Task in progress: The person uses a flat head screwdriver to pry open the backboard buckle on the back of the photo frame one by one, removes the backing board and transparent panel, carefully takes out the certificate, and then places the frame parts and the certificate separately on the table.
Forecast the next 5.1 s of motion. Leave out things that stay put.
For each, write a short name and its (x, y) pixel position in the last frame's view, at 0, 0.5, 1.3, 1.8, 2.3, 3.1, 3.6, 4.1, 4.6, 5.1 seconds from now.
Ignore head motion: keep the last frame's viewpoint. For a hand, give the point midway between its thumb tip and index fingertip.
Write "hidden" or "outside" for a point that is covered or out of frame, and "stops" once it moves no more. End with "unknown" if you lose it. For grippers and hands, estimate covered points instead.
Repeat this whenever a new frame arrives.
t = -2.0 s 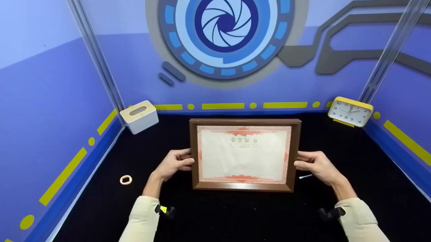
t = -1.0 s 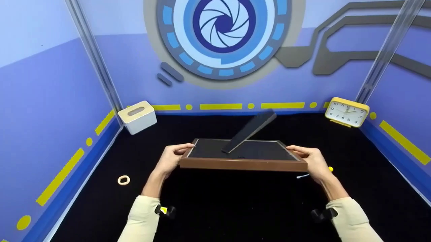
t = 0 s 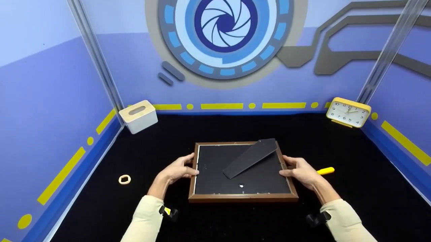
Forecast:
yellow-handled flat head screwdriver: (319, 173) (319, 173) (319, 173) (319, 173) (319, 173) (318, 172) (313, 156) (275, 159) (239, 163) (220, 161)
right hand: (282, 165) (282, 167) (281, 167) (284, 166) (311, 169) (322, 175) (318, 161) (281, 162) (246, 166) (228, 164)

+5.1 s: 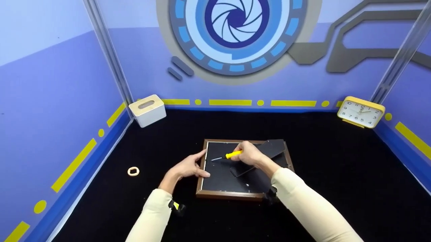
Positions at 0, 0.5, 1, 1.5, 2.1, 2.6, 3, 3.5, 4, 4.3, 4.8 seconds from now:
yellow-handled flat head screwdriver: (228, 156) (223, 157) (221, 154) (213, 149) (207, 148) (237, 146) (265, 157) (285, 157) (291, 160) (286, 168) (286, 170)
right hand: (235, 160) (230, 161) (228, 158) (219, 151) (213, 147) (243, 149) (270, 159) (291, 163) (293, 166) (290, 168) (288, 171)

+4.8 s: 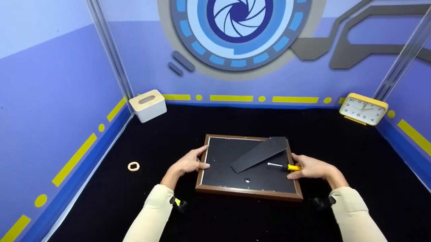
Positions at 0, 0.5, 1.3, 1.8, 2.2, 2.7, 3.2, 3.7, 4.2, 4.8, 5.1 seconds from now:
yellow-handled flat head screwdriver: (287, 167) (296, 139) (296, 154) (288, 161) (284, 175) (275, 192) (277, 191) (281, 182) (262, 157) (250, 157) (244, 157)
left hand: (212, 158) (204, 168) (198, 154) (218, 172) (218, 165) (216, 163) (221, 167) stops
right hand: (289, 168) (291, 142) (300, 169) (287, 164) (282, 169) (276, 181) (280, 183) (281, 180) (268, 159) (256, 162) (251, 161)

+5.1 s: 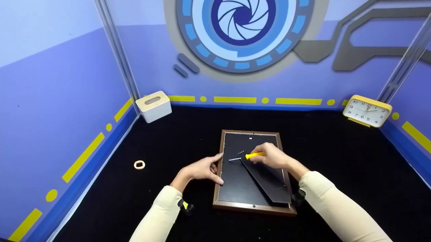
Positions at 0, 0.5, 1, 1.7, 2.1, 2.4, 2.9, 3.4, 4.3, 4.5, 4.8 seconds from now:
yellow-handled flat head screwdriver: (246, 157) (245, 159) (242, 161) (239, 159) (229, 153) (221, 154) (226, 152) (261, 146) (279, 154) (279, 155) (282, 164)
right hand: (253, 161) (253, 163) (252, 165) (249, 161) (235, 153) (225, 152) (230, 152) (267, 152) (281, 155) (283, 157) (290, 163)

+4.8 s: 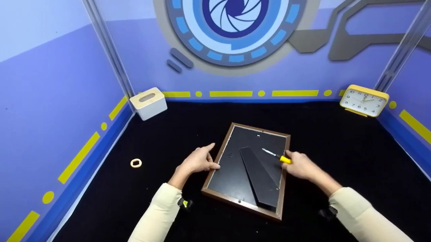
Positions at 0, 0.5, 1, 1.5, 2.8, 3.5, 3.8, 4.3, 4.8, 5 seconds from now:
yellow-handled flat head screwdriver: (279, 157) (286, 132) (304, 155) (292, 148) (290, 168) (271, 151) (254, 148) (239, 155) (228, 155) (227, 155)
left hand: (220, 158) (212, 188) (197, 152) (221, 181) (217, 158) (218, 162) stops
right hand: (287, 156) (286, 145) (306, 165) (291, 154) (292, 167) (273, 154) (259, 154) (244, 156) (233, 158) (233, 159)

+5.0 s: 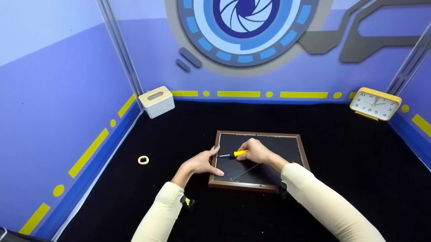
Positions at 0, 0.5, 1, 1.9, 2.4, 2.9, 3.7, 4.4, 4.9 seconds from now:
yellow-handled flat head screwdriver: (234, 155) (234, 153) (227, 147) (223, 147) (242, 157) (304, 144) (337, 165) (342, 166) (346, 167)
right hand: (240, 159) (240, 157) (235, 150) (232, 147) (253, 161) (312, 151) (344, 172) (316, 155) (301, 162)

